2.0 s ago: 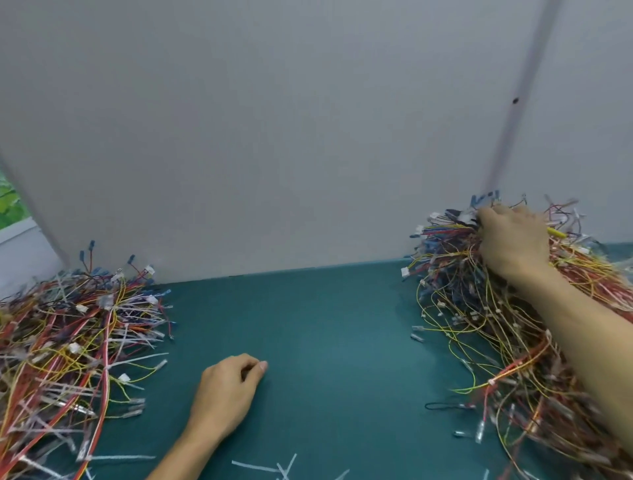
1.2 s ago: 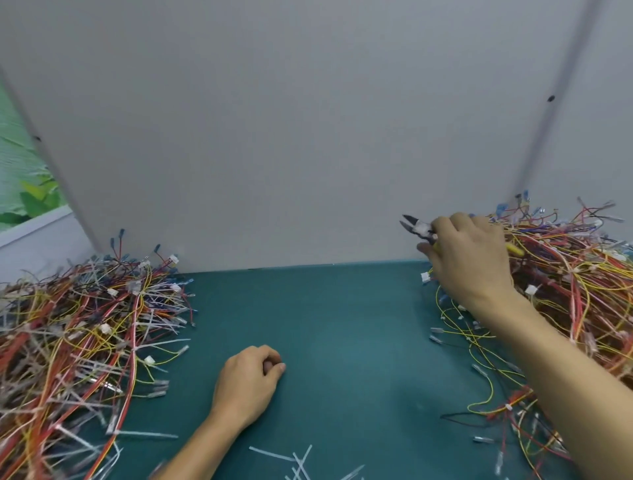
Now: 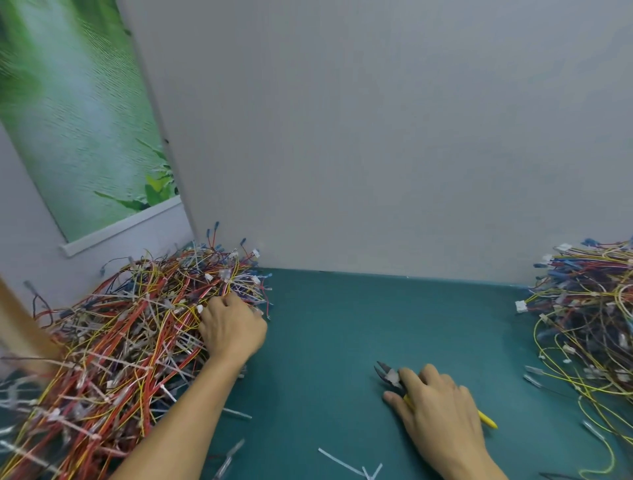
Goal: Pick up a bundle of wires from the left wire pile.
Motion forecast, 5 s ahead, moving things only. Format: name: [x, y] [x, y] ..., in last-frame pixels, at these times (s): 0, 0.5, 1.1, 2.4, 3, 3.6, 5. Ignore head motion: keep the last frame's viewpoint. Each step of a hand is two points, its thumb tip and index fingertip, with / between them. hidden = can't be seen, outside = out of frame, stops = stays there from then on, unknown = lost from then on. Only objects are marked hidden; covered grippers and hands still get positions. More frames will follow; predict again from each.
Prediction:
yellow-handled cutting pliers: [415, 391] [414, 389] [415, 390] [362, 291] [393, 269] [399, 288] [375, 306]
red and yellow wire harness with zip ties: [220, 332] [223, 330] [250, 315] [322, 348] [336, 346] [337, 348] [327, 379]
left hand: [254, 307]/[229, 296] [238, 295]/[230, 279] [264, 266]/[275, 290] [370, 317]/[362, 317] [303, 318]/[299, 291] [321, 319]/[321, 315] [252, 289]/[251, 287]
right hand: [383, 397]/[403, 393] [386, 413]/[406, 407] [378, 396]/[397, 392] [339, 291]/[346, 297] [363, 260]/[371, 256] [374, 277]/[382, 269] [346, 299]/[353, 289]

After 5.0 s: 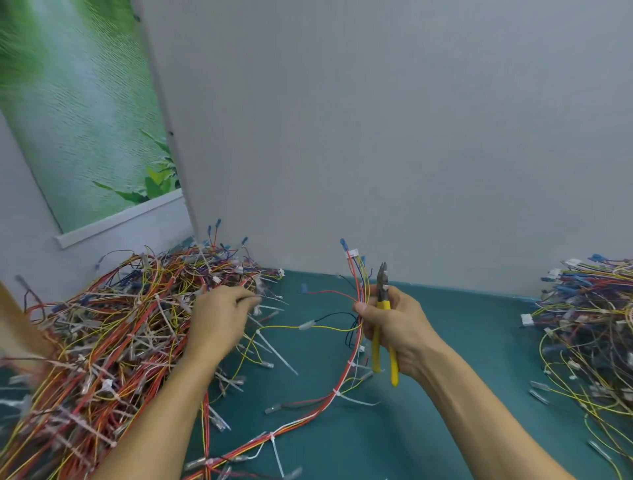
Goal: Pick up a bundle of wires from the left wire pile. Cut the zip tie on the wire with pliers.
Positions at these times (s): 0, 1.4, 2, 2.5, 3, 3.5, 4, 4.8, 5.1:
yellow-handled cutting pliers: [384, 315] [374, 314] [419, 301] [488, 246] [559, 240] [536, 262] [525, 295] [530, 408] [530, 404]
red and yellow wire harness with zip ties: [336, 391] [325, 392] [348, 365] [360, 328] [414, 299] [402, 317] [380, 335] [381, 440] [396, 434]
left hand: [256, 291]/[255, 289] [250, 232]/[257, 232] [314, 236]/[321, 225] [324, 269]/[331, 271] [261, 362]/[256, 341] [200, 367]/[210, 324] [299, 395]/[292, 363] [272, 356]/[301, 326] [383, 396]/[392, 372]
right hand: [354, 306]/[362, 296] [343, 307]/[352, 295] [390, 286]/[404, 278] [464, 220]/[471, 217] [548, 203]/[556, 200] [520, 230]/[522, 226] [510, 258]/[515, 258] [478, 376]/[493, 383] [489, 373]/[500, 374]

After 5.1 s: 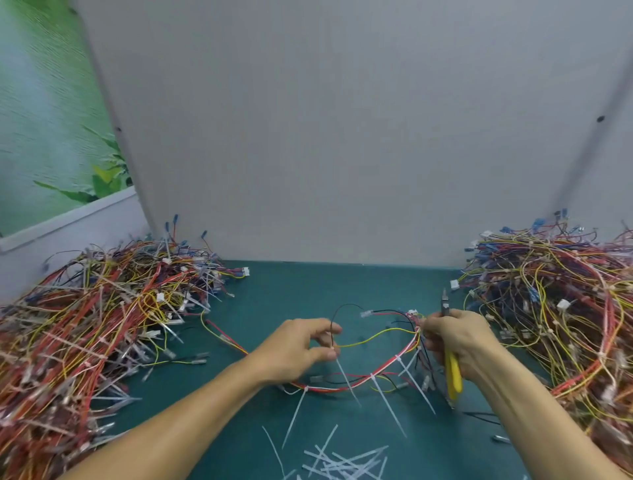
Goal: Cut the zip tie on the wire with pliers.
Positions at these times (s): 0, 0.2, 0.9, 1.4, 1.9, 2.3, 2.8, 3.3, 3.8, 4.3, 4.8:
yellow-handled cutting pliers: [450, 346] [470, 327] [462, 348] [449, 353] [438, 368] [429, 370] [437, 371] [439, 373] [455, 381] [471, 339] [436, 350]
red and yellow wire harness with zip ties: [346, 386] [353, 387] [330, 400] [325, 404] [335, 408] [329, 408] [329, 402] [332, 389] stops
heap of white zip tie offcuts: [341, 465] [341, 465] [341, 465] [341, 465] [341, 465] [341, 465] [341, 465] outside outside [348, 476] [348, 476]
left hand: [334, 355]/[342, 335] [325, 281]/[340, 276] [259, 290]/[261, 280] [236, 339]/[214, 356] [276, 331]/[273, 329] [271, 330]/[265, 328] [358, 439]/[369, 426] [341, 424]/[347, 422] outside/[367, 467] [403, 366]/[399, 360] [376, 374]/[395, 373]
right hand: [420, 328]/[427, 326] [442, 324]/[449, 321] [423, 320]/[429, 326] [422, 334]/[428, 341] [428, 357]/[431, 353] [414, 358]/[421, 357] [421, 362]/[420, 365] [418, 359]/[416, 365] [416, 352]/[411, 354] [444, 317]/[443, 324] [425, 364]/[422, 336]

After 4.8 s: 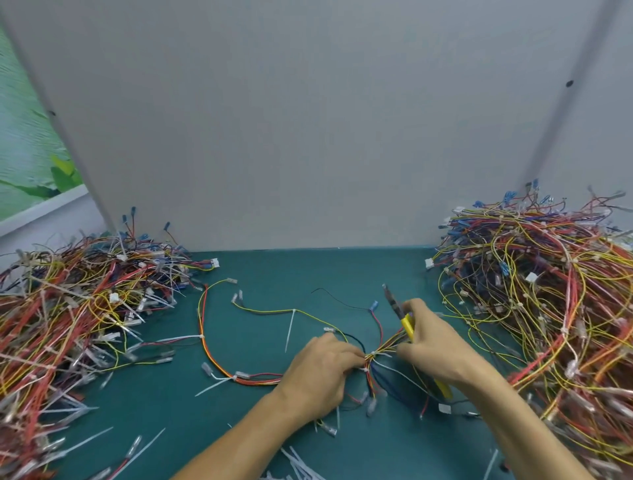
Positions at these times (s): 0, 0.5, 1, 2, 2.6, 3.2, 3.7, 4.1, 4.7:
yellow-handled cutting pliers: [409, 332] [413, 350] [424, 359] [426, 375] [425, 375] [423, 375] [425, 358] [414, 419] [408, 426]
red and yellow wire harness with zip ties: [302, 376] [311, 388] [306, 392] [305, 390] [304, 390] [304, 391] [319, 390] [310, 391] [312, 390]
left hand: [350, 359]/[370, 357] [395, 375]/[384, 364] [381, 366]/[380, 361] [377, 360]/[381, 359] [377, 362]/[381, 359] [378, 356]/[381, 363] [337, 330]/[347, 328] [353, 392]/[360, 380] [368, 374]/[368, 375]
right hand: [399, 347]/[395, 318] [404, 363]/[414, 357] [407, 380]/[414, 359] [414, 385]/[417, 354] [413, 387]/[414, 354] [412, 385]/[420, 360] [410, 367]/[423, 354] [417, 424]/[409, 385] outside/[425, 450]

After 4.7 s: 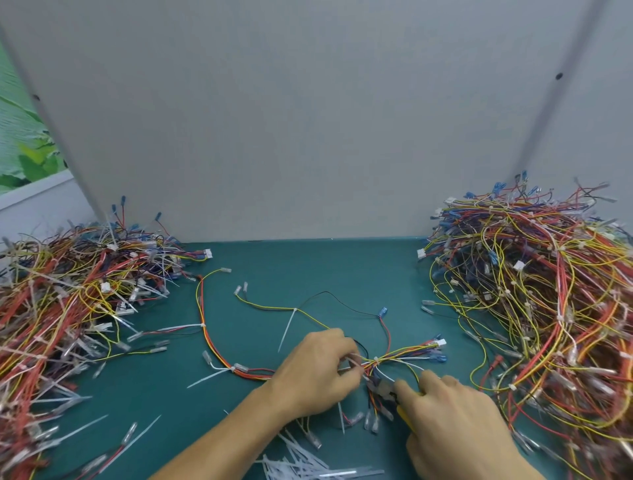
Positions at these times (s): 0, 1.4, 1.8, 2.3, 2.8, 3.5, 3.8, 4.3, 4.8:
yellow-handled cutting pliers: [401, 408] [393, 403] [388, 395] [387, 393] [390, 394] [414, 367] [396, 367] [390, 376] [379, 376]
left hand: [362, 360]/[361, 361] [368, 362]/[358, 368] [367, 362]/[360, 369] [365, 353]/[356, 361] [366, 354]/[359, 362] [316, 323]/[330, 332] [346, 381]/[344, 358] [335, 359]/[333, 359] [328, 347]/[328, 354]
right hand: outside/[417, 430] [419, 457]/[415, 405] [429, 457]/[430, 413] [430, 451]/[427, 408] [434, 479]/[417, 413] [409, 371]/[403, 348] [394, 365]/[396, 355] [389, 373]/[389, 357] [374, 371]/[379, 360]

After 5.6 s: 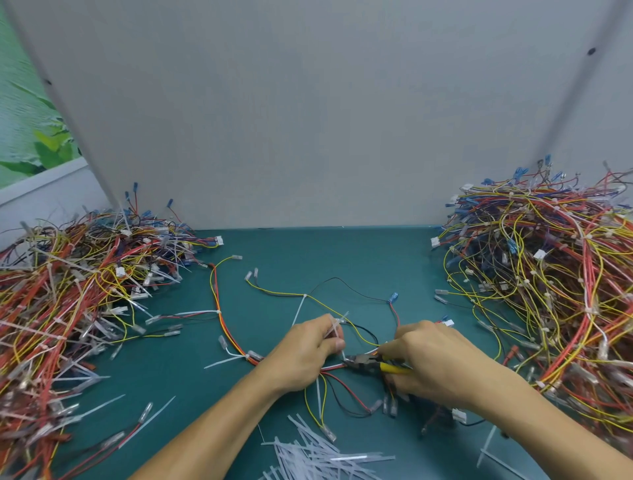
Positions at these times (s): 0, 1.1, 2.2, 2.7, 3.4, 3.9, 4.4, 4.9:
yellow-handled cutting pliers: [384, 366] [382, 364] [364, 369] [376, 363] [371, 368] stops
left hand: [341, 337]/[338, 343] [336, 338]/[339, 344] [334, 369]/[327, 362] [327, 373]/[328, 358] [327, 349]/[321, 356] stops
right hand: [386, 368]/[388, 357] [386, 357]/[388, 351] [359, 370]/[358, 356] [370, 365]/[376, 356] [370, 368]/[374, 360] [367, 369]/[368, 358] [384, 387]/[383, 373] [367, 369]/[365, 359]

